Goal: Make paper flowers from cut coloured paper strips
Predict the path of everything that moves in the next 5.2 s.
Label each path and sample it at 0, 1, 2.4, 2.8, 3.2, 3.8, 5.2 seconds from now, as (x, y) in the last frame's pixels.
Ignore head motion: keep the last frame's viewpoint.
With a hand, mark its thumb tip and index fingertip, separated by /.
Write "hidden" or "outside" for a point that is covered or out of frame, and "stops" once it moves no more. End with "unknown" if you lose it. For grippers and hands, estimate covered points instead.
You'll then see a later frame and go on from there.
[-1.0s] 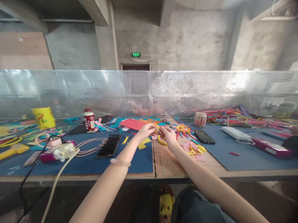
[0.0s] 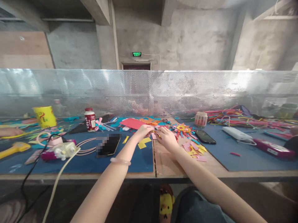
left hand: (155, 129)/(151, 132) (155, 130)/(150, 132) (156, 131)/(155, 134) (158, 130)/(157, 132) (157, 131)/(158, 132) (156, 133)/(158, 133) (157, 134)/(157, 132)
right hand: (156, 134)/(155, 133) (156, 134)/(155, 134) (156, 134)/(156, 134) (158, 131)/(158, 128) (158, 132)/(158, 130) (158, 132)/(159, 132) (158, 132)/(158, 133)

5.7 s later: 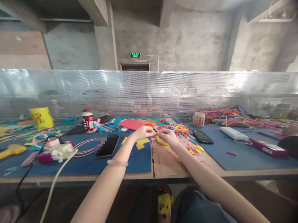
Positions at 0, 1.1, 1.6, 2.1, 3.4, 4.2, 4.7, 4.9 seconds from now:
small yellow paper strip: (155, 131) (155, 130) (156, 131) (156, 129) (157, 126) stops
left hand: (156, 135)/(156, 136) (154, 132)/(154, 134) (155, 133)/(154, 135) (157, 131)/(156, 131) (158, 127)/(157, 129) (160, 127)/(159, 128) (161, 126)/(160, 127) (161, 127)/(160, 125)
right hand: (157, 133)/(158, 135) (158, 132)/(156, 131) (157, 133)/(157, 134) (159, 132)/(158, 132) (161, 128)/(161, 128) stops

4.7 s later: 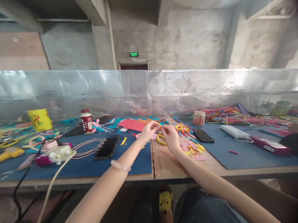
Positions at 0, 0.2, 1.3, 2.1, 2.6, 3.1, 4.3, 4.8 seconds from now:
left hand: (160, 126)/(159, 126) (160, 126)/(160, 125) (159, 128)/(159, 128) (161, 130)/(161, 130) (162, 132)/(162, 131) (162, 132)/(162, 132) (161, 129)/(160, 129) (158, 128)/(158, 130)

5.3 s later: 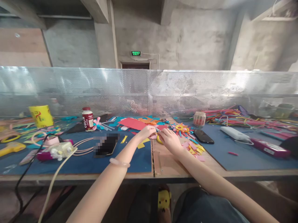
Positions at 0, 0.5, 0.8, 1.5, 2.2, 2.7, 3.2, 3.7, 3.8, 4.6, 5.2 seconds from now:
left hand: (156, 132)/(154, 134) (156, 132)/(155, 135) (157, 133)/(156, 135) (159, 133)/(160, 134) stops
right hand: (159, 136)/(158, 135) (159, 137)/(158, 137) (160, 136)/(159, 136) (161, 135)/(161, 134) (162, 134)/(160, 135) (162, 136)/(161, 136) (161, 135)/(161, 137) (161, 134)/(161, 136) (161, 134)/(161, 135) (161, 133)/(161, 136) (161, 133)/(164, 137)

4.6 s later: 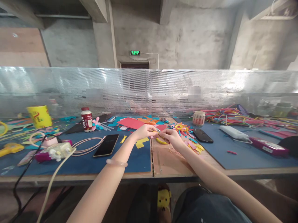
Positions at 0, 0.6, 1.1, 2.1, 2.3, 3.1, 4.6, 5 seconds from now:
left hand: (158, 134)/(158, 134) (158, 135)/(158, 135) (157, 131)/(157, 132) (156, 131)/(156, 133) (157, 127)/(159, 130) (158, 130)/(160, 131) (157, 126)/(160, 129) (159, 129)/(161, 130)
right hand: (160, 133)/(160, 136) (160, 133)/(163, 137) (163, 129)/(161, 132) (160, 132)/(157, 131) (162, 130)/(159, 131) (163, 130)/(160, 131) (160, 135)/(157, 128) (164, 129)/(162, 131)

